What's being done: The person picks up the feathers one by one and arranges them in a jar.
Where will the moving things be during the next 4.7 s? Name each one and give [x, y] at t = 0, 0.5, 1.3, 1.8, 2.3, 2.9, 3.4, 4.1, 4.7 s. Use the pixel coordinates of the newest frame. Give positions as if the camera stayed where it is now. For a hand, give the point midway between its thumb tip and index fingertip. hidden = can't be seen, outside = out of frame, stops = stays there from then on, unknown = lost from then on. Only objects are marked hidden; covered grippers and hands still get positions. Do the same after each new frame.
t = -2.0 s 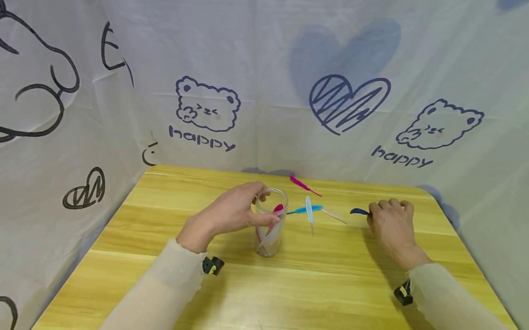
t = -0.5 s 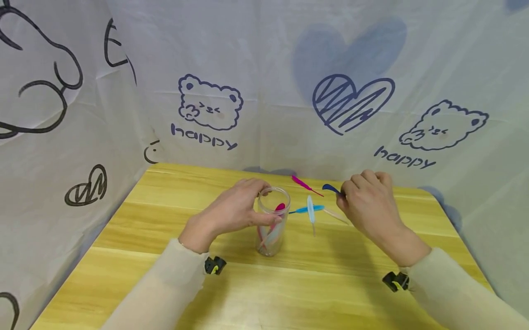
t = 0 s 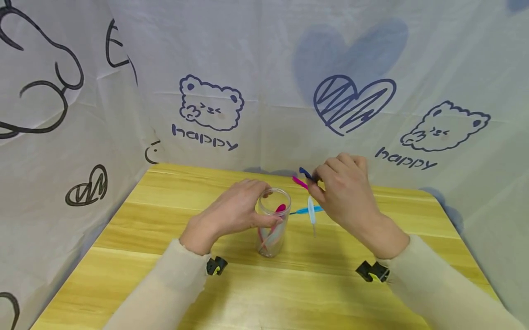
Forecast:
dark blue feather: [308, 174] [285, 175] [274, 192] [276, 191] [280, 193] [274, 222] stops
right hand: [310, 180] [283, 184] [275, 203] [280, 203] [283, 203] [280, 200] [298, 187] [322, 208] [307, 238]

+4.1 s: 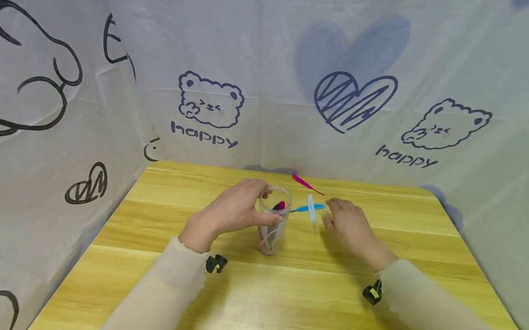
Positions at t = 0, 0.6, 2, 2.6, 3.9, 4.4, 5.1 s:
pale blue feather: [312, 210] [313, 210] [327, 223] [328, 225] [337, 213] [340, 210] [338, 202]
right hand: [322, 207] [307, 236] [333, 225] [331, 228] [344, 214] [345, 209] [344, 200]

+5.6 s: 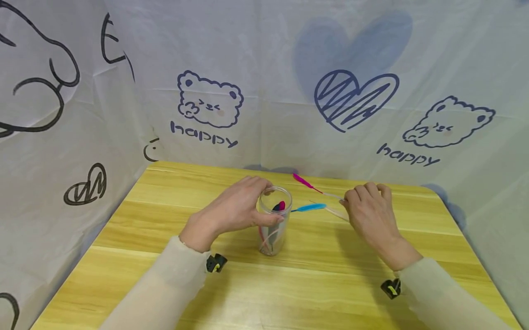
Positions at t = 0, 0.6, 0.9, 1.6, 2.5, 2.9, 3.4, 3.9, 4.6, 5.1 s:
pale blue feather: [335, 196] [319, 190] [308, 176] [274, 181] [277, 230] stops
right hand: [340, 196] [323, 188] [309, 181] [271, 195] [275, 201] [281, 194] [303, 187] [295, 207] [285, 215] [287, 226]

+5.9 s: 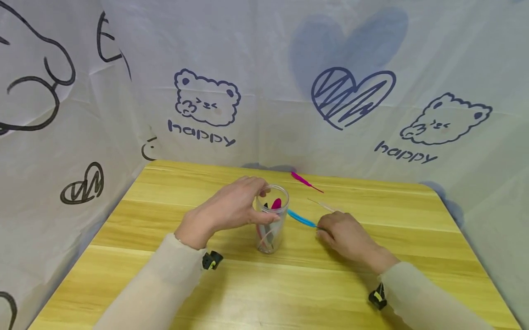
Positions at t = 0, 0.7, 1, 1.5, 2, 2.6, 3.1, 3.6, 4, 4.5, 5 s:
bright blue feather: [303, 220] [301, 218] [301, 214] [307, 213] [313, 209] [320, 206] [323, 196] [321, 190] [317, 183] [298, 162] [268, 169]
right hand: [313, 228] [307, 219] [306, 219] [311, 217] [317, 215] [322, 209] [326, 202] [325, 194] [321, 188] [299, 174] [274, 183]

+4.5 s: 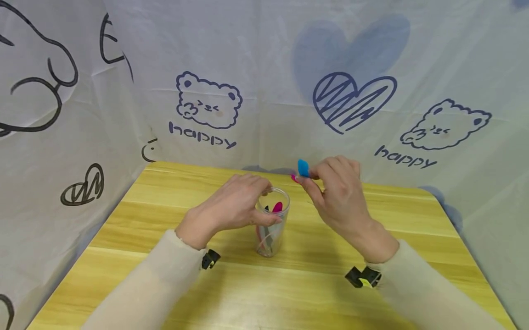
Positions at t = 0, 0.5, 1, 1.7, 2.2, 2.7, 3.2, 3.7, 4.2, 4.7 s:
bright blue feather: [304, 170] [278, 176] [274, 188] [266, 228] stops
right hand: [300, 178] [276, 187] [273, 200] [273, 199] [274, 198] [299, 186] [318, 191] [308, 202] [295, 209] [296, 225]

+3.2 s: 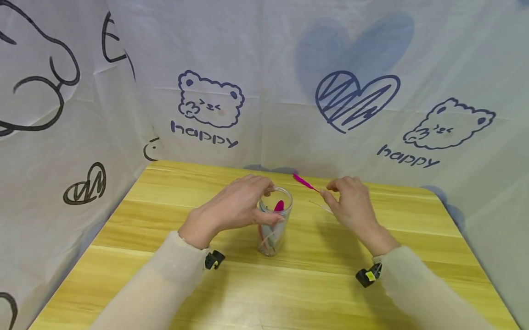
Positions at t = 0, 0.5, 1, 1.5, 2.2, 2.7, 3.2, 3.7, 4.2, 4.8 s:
cream feather: [326, 209] [334, 213] [339, 216] [330, 208] [309, 211] [308, 210] [306, 209] [303, 211] [307, 211] [313, 209]
right hand: [320, 190] [309, 202] [297, 208] [298, 224] [322, 223] [312, 210] [310, 212] [308, 213] [312, 212] [316, 211]

